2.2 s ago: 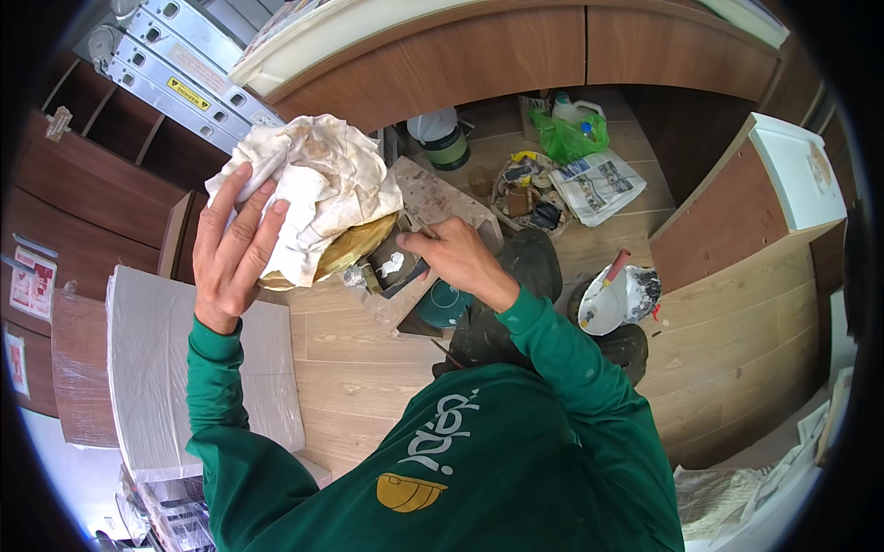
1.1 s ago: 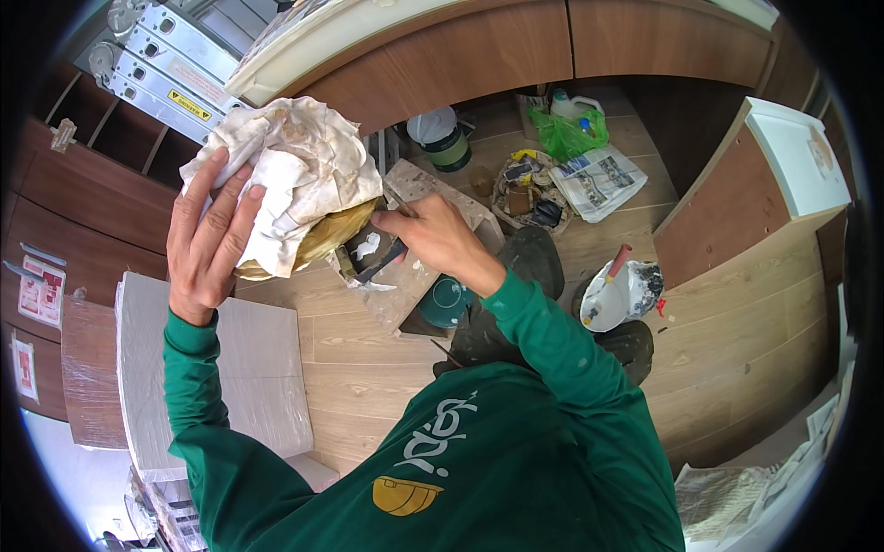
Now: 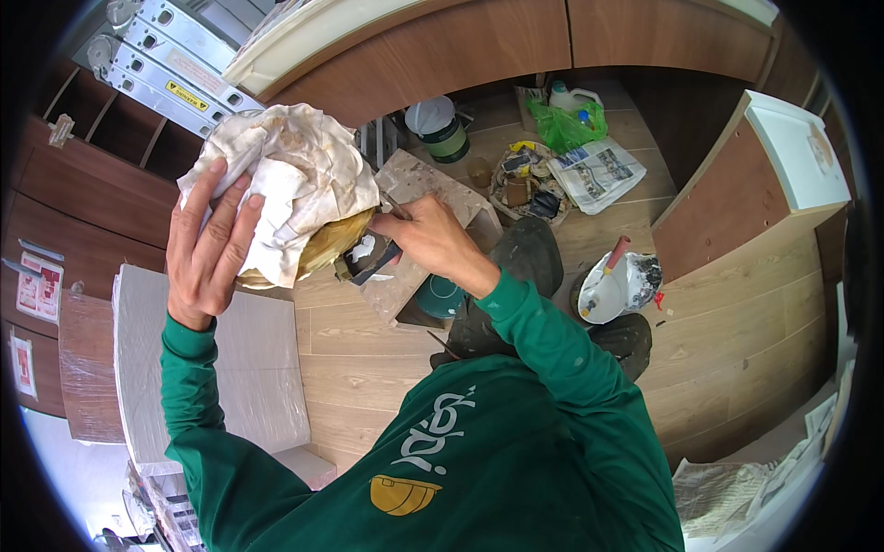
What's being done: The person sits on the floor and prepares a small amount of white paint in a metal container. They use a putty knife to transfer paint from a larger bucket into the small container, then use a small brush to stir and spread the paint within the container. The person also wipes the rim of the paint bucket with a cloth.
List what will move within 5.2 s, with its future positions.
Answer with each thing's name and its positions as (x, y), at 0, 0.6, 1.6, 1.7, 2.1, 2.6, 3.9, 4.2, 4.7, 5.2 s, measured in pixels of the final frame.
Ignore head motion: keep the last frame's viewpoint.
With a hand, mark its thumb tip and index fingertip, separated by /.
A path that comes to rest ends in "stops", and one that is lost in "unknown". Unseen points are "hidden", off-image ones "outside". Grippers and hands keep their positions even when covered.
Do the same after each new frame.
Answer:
green and yellow metal paint can: (322, 241) (325, 241) (375, 205) (374, 206) (370, 206) (377, 210) stops
stained white cloth: (290, 178) (292, 176) (347, 238) stops
small square metal container: (366, 253) (367, 252) (509, 252) (515, 249) (520, 245) (522, 253) (565, 271) (570, 275) (574, 277) (578, 276)
thin artist brush: (394, 206) (394, 205) (521, 221) (533, 223) (574, 231) (576, 256) (645, 321) (624, 321) (626, 325) (628, 331)
left hand: (245, 226)/(252, 192) (247, 226)/(254, 192) (328, 209)/(318, 196) (328, 210)/(317, 196) (348, 229)/(319, 201) (331, 226)/(319, 207) (552, 304)/(557, 242) (557, 306)/(564, 244) (557, 308)/(568, 246) (563, 309)/(574, 244)
right hand: (373, 221)/(380, 232) (374, 219)/(384, 239) (529, 241)/(529, 263) (535, 240)/(535, 262) (541, 236)/(541, 260) (546, 245)/(541, 268) (658, 309)/(641, 309) (613, 317)/(613, 305) (611, 322)/(615, 308) (607, 326)/(610, 309)

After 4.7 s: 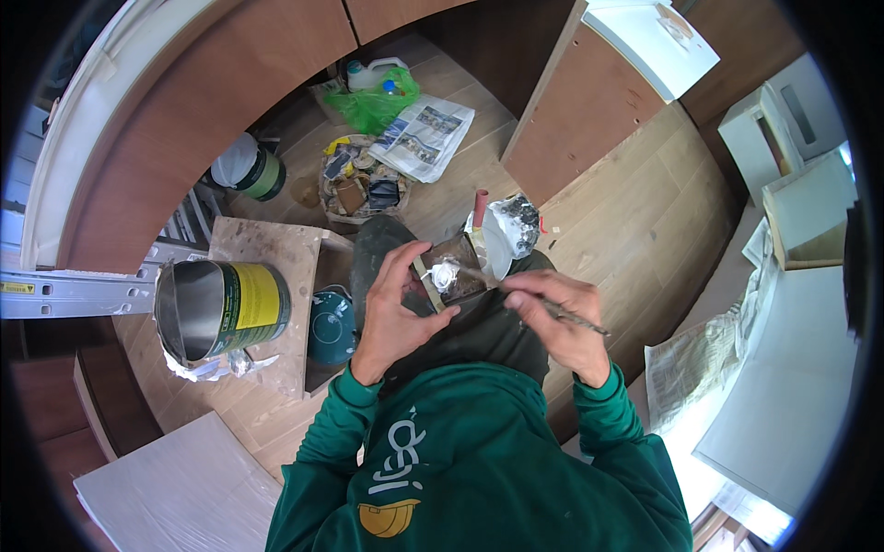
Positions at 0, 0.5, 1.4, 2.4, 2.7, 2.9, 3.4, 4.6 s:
thin artist brush: (532, 298) (538, 305) (522, 328) (526, 312) (519, 321) (522, 311) (515, 320) (522, 309)
right hand: (514, 303)/(511, 287) (513, 311)/(508, 294) (511, 317)/(507, 300) (507, 308)/(503, 291) (496, 313)/(491, 296) (491, 312)/(486, 292) stops

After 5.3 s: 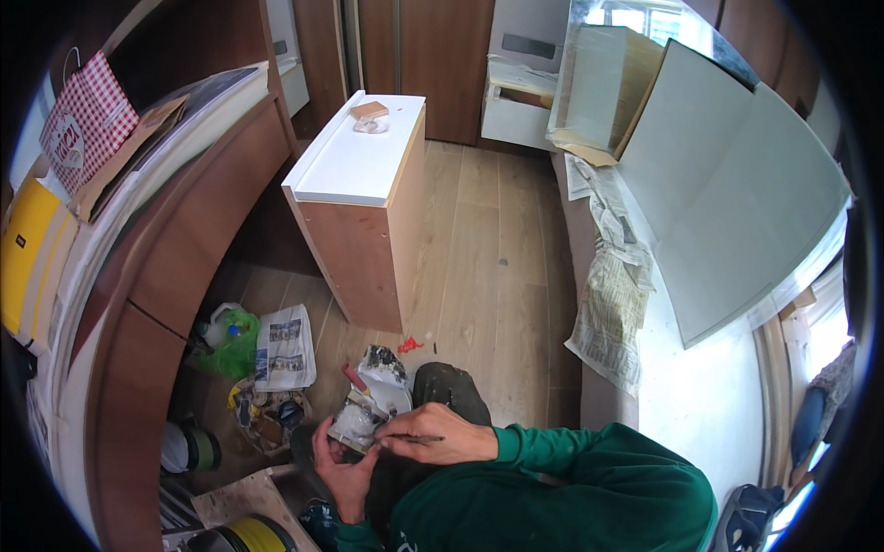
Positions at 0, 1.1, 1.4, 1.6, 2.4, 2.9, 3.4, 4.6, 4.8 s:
small square metal container: (356, 424) (363, 419) (366, 420) (366, 421) (369, 420) (368, 417) (368, 420) (378, 429) (378, 429)
thin artist brush: (409, 437) (427, 431) (420, 438) (424, 423) (425, 417) (425, 414) (431, 417) (421, 405) (422, 427)
left hand: (377, 447)/(331, 418) (384, 439)/(338, 411) (385, 440)/(340, 412) (385, 441)/(341, 413) (386, 441)/(341, 414) (386, 440)/(340, 414) (383, 445)/(341, 410) (385, 460)/(353, 414) (384, 461)/(352, 414)
right hand: (392, 440)/(385, 435) (407, 429)/(400, 422) (404, 431)/(396, 424) (406, 425)/(399, 418) (411, 434)/(404, 428) (405, 423)/(400, 416) (406, 421)/(398, 415) (411, 422)/(402, 418) (407, 435)/(398, 431)

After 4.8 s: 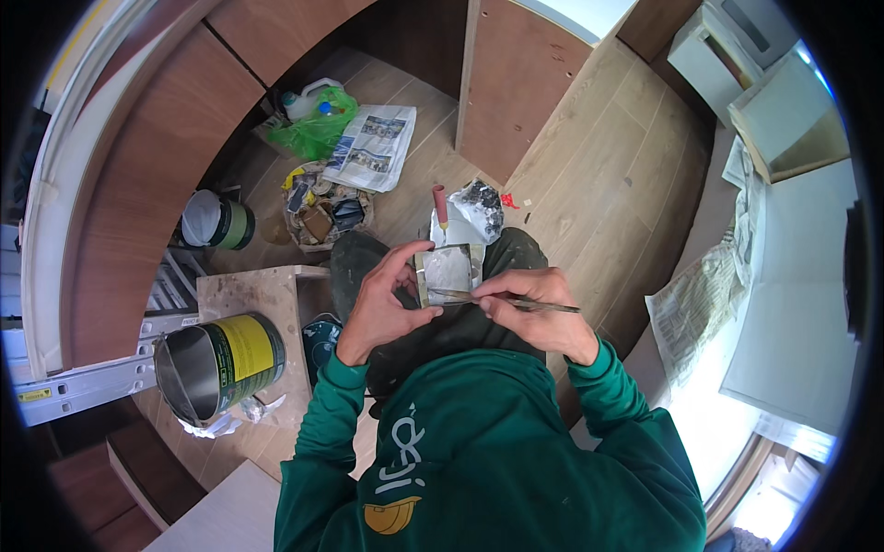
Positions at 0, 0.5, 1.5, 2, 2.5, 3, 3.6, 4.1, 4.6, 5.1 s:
small square metal container: (449, 275) (447, 268) (445, 255) (436, 245) (439, 249) (437, 248) (436, 251) (429, 246) stops
thin artist brush: (508, 301) (527, 287) (515, 301) (529, 301) (522, 304) (515, 307) (511, 307) (517, 311) (521, 316) (529, 315)
left hand: (434, 312)/(430, 245) (436, 304)/(426, 241) (446, 291)/(418, 236) (443, 281)/(407, 228) (444, 284)/(408, 232) (443, 282)/(407, 232) (444, 283)/(407, 235) (438, 278)/(396, 232) stops
right hand: (487, 302)/(478, 291) (498, 280)/(493, 267) (483, 286)/(481, 275) (516, 294)/(510, 283) (497, 291)/(494, 280) (498, 292)/(493, 282) (490, 295)/(487, 286) (505, 307)/(501, 295) (507, 314)/(502, 301) (519, 321)/(513, 308)

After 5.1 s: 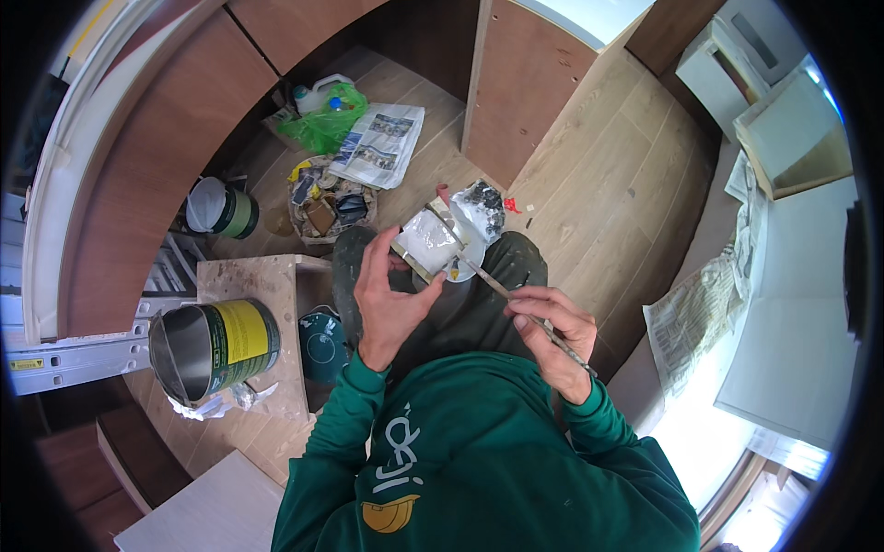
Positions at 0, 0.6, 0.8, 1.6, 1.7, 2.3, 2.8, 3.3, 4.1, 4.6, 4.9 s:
small square metal container: (428, 240) (438, 236) (441, 238) (468, 252) (471, 256) (503, 238) (549, 255) (554, 262) stops
thin artist brush: (525, 312) (541, 304) (532, 294) (536, 246) (536, 249) (560, 249) (589, 286) (590, 290) stops
left hand: (437, 274)/(398, 226) (444, 269)/(408, 221) (447, 269)/(412, 221) (456, 294)/(444, 219) (459, 298)/(447, 222) (419, 245)/(409, 229) (455, 264)/(458, 261) (454, 253)/(451, 250) (456, 263)/(453, 265) (451, 266)/(450, 268) (447, 266)/(446, 267)
right hand: (515, 318)/(509, 305) (534, 309)/(530, 297) (533, 299)/(524, 286) (510, 217)/(487, 235) (504, 227)/(489, 243) (537, 227)/(525, 233) (585, 249)/(572, 256) (586, 257)/(574, 265) stops

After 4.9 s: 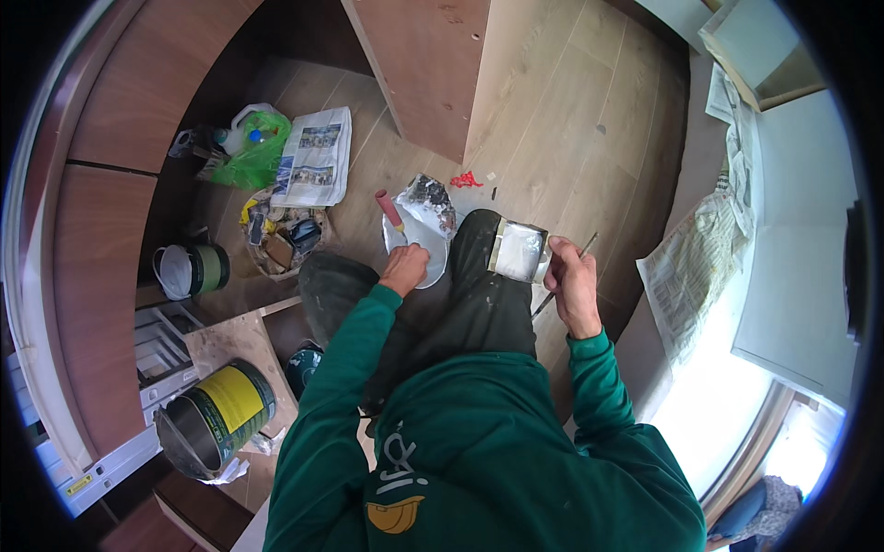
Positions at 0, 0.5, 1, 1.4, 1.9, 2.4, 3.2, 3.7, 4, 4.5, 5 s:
small square metal container: (519, 251) (482, 239) (452, 246) (437, 243) (428, 239) (428, 239) (437, 225) (436, 224) (434, 224) (437, 223) (437, 217)
thin artist brush: (565, 275) (533, 245) (502, 254) (487, 262) (481, 247) stops
blue and yellow handled paintbrush: hidden (367, 282) (364, 295) (395, 291) (394, 285) (393, 284) (410, 289) (407, 297) (393, 289) (388, 296) (387, 280)
left hand: (417, 264)/(417, 265) (361, 295)/(358, 283) (340, 325)/(331, 308) (375, 318)/(368, 299) (379, 313)/(370, 293) (380, 311)/(372, 294) (385, 354)/(391, 325) (379, 357)/(384, 335) (372, 327)/(364, 309) (365, 331)/(355, 315) (356, 307)/(356, 294)
right hand: (555, 238)/(546, 250) (512, 226)/(510, 244) (480, 228)/(479, 245) (469, 226)/(462, 236) (460, 225)/(450, 233) (460, 222)/(450, 233) (472, 211)/(463, 229) (474, 208)/(465, 226) (471, 209)/(464, 229) (476, 209)/(467, 227) (478, 211)/(464, 217)

